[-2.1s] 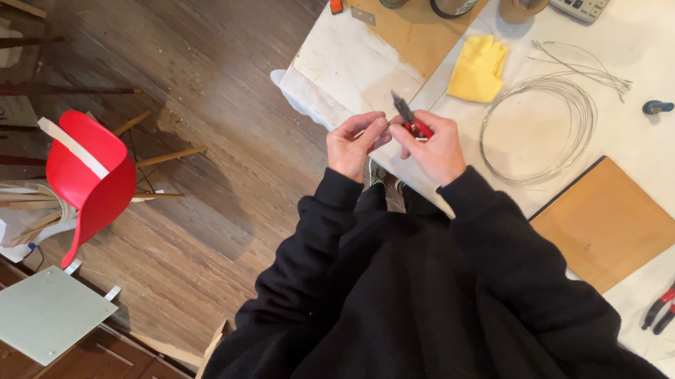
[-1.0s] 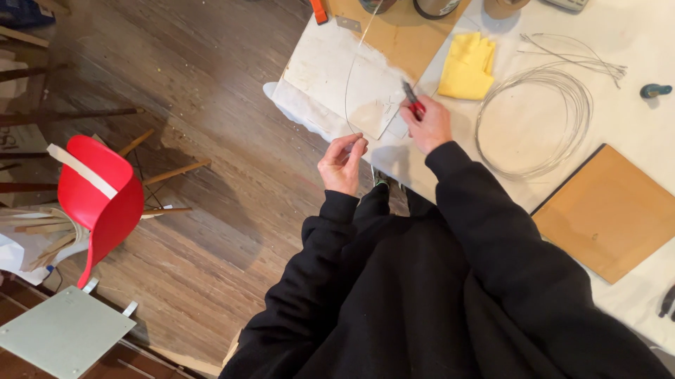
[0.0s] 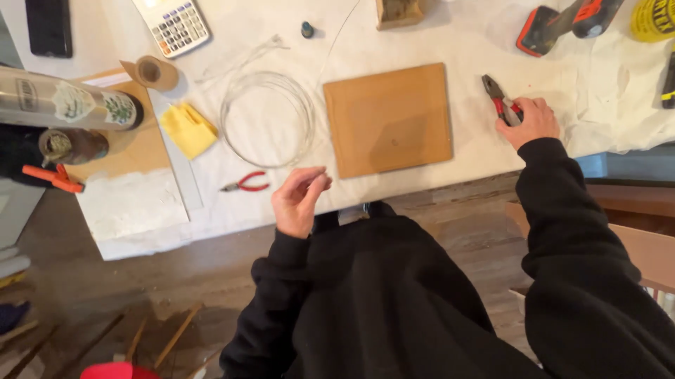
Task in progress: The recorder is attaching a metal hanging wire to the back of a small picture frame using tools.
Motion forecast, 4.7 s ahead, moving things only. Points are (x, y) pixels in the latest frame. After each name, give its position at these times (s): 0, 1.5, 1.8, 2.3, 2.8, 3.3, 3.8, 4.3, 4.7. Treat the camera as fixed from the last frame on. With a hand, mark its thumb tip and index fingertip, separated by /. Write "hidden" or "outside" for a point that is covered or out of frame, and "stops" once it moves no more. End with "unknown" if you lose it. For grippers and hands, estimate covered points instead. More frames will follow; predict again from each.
large red and black combination pliers: (503, 104) (501, 95) (500, 99) (450, 144) (478, 112) (477, 114) (476, 116) (480, 119) (480, 121)
length of thin metal wire: (322, 76) (483, 100) (513, 115) (578, 146) (618, 148) (620, 140) (610, 142) (616, 135) (612, 136)
left hand: (321, 179)/(321, 170) (436, 160)/(437, 154) (420, 142)/(420, 135) (448, 137)/(451, 125) (474, 144)/(472, 138) (479, 146)/(475, 144) (478, 147)/(471, 146) (486, 149)/(479, 146) (487, 154)/(487, 144)
right hand: (501, 121)/(520, 104) (457, 121)/(468, 96) (466, 122)/(464, 116) (436, 140)/(439, 129) (458, 101)/(465, 80) (458, 97)/(468, 79) (454, 95)/(463, 83) (436, 91)/(462, 92) (432, 94)/(460, 95)

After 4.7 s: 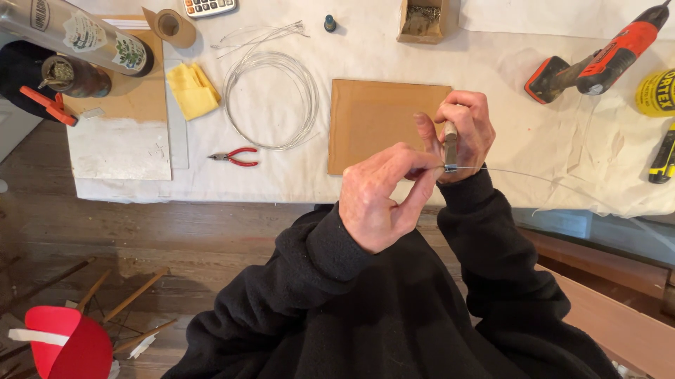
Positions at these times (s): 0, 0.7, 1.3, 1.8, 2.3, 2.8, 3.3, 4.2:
large red and black combination pliers: (450, 145) (452, 152) (454, 160) (451, 167) (458, 174) (498, 166) (504, 156) (504, 156)
length of thin metal wire: (564, 185) (567, 204) (584, 206) (600, 207) (623, 203) (525, 141) (474, 162) (343, 173)
left hand: (435, 174)/(433, 163) (439, 183)/(438, 172) (439, 186)/(447, 176) (443, 180)/(446, 178) (458, 188)/(464, 186) (393, 162)/(395, 159) (361, 173)/(357, 170) (319, 172)/(318, 169)
right hand: (416, 110)/(439, 116) (406, 119)/(437, 120) (412, 117)/(439, 133) (411, 142)/(435, 138) (431, 140)/(450, 157) (492, 173)/(504, 174) (487, 143)/(487, 129) (354, 178)/(353, 173)

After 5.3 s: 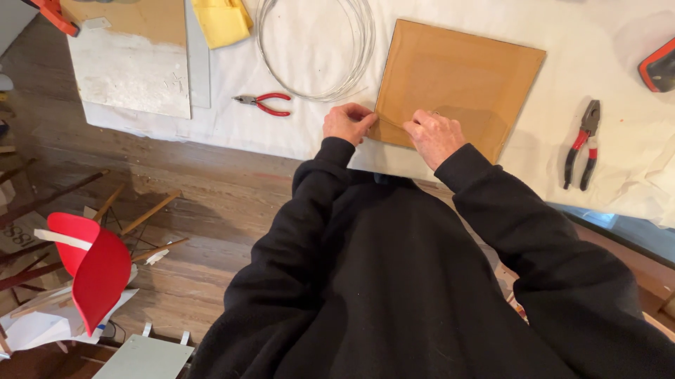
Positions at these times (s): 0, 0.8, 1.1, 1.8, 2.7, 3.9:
length of thin metal wire: (394, 123) (444, 135) (442, 136) (441, 137) (441, 139) (373, 165)
left hand: (374, 114)/(369, 117) (374, 115)/(370, 116) (375, 114)/(370, 115) (374, 115)/(370, 116) (374, 116)/(370, 118) (358, 179)/(362, 161)
right hand: (414, 134)/(411, 129) (516, 150)/(516, 144) (513, 144)/(512, 141) (512, 144)/(514, 144) (511, 145)/(514, 144) (394, 182)/(393, 180)

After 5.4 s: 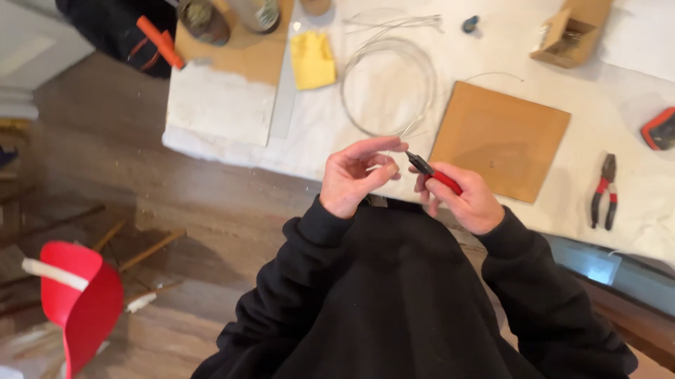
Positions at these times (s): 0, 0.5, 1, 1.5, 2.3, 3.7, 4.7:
small red-handled cutting pliers: (433, 174) (456, 181) (456, 184) (459, 184) (457, 176) stops
length of thin metal wire: (454, 89) (505, 116) (528, 117) (507, 123) hidden (497, 154) (500, 162)
left hand: (390, 169)/(394, 141) (428, 180)/(439, 151) (430, 183)/(444, 154) (436, 177)/(448, 147) (466, 186)/(468, 186) (468, 177)/(476, 186) (470, 179)/(470, 196)
right hand: (430, 184)/(417, 179) (456, 189)/(449, 167) (458, 195)/(453, 173) (454, 193)/(452, 176) (529, 135)/(527, 119) (509, 153)/(501, 146) (514, 158)/(507, 153)

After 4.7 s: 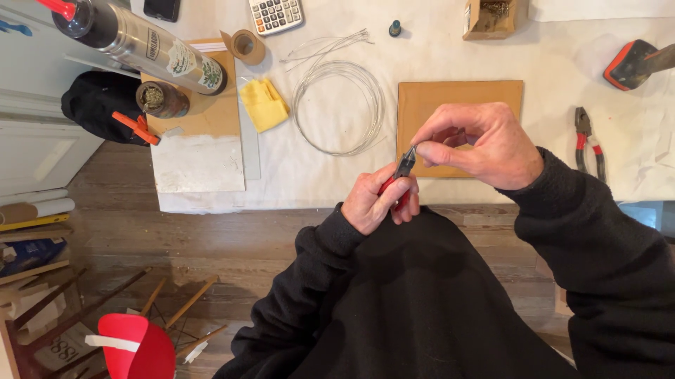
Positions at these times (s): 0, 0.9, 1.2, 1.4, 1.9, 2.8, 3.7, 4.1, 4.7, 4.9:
small red-handled cutting pliers: (401, 175) (396, 170) (397, 167) (398, 163) (403, 169) (413, 191) (410, 185) (409, 179) (412, 179) (414, 177)
length of thin metal wire: (422, 156) (422, 159) (423, 154) (423, 148) (429, 148) (433, 162) (431, 162) (473, 178) (433, 154) (459, 168)
left hand: (405, 177)/(412, 191) (403, 173)/(402, 187) (403, 172)/(401, 185) (403, 170)/(403, 180) (407, 176)/(407, 185) (419, 201)/(413, 211) (417, 195)/(417, 198) (416, 185)/(415, 192) stops
right hand: (425, 151)/(419, 148) (421, 149)/(414, 147) (427, 146)/(418, 133) (421, 161)/(429, 137) (445, 152)/(445, 143) (454, 182)/(444, 156) (447, 176)/(443, 162) (447, 167)/(441, 153) (448, 170)/(443, 145) (449, 161)/(448, 145)

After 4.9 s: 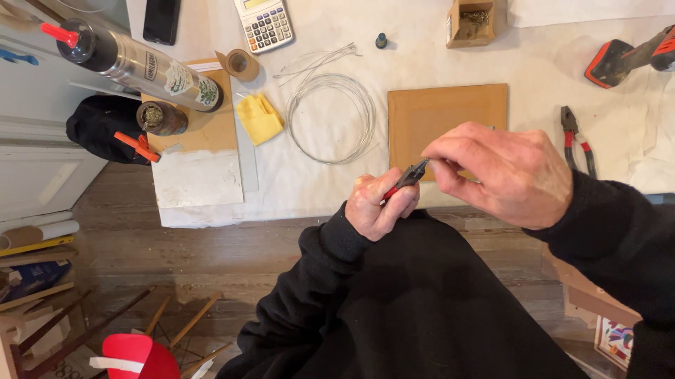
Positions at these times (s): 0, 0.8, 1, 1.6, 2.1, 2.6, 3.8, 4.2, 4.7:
length of thin metal wire: (448, 168) (436, 158) (438, 159) (461, 169) (437, 151) (450, 153) (497, 183) (483, 173) (442, 162)
right hand: (437, 162)/(434, 148) (440, 175)/(440, 153) (442, 173)/(441, 150) (445, 178)/(444, 145) (446, 163)/(446, 143) (443, 161)/(445, 145) (450, 156)/(439, 171) (447, 174)/(447, 143) (448, 154)/(441, 147)

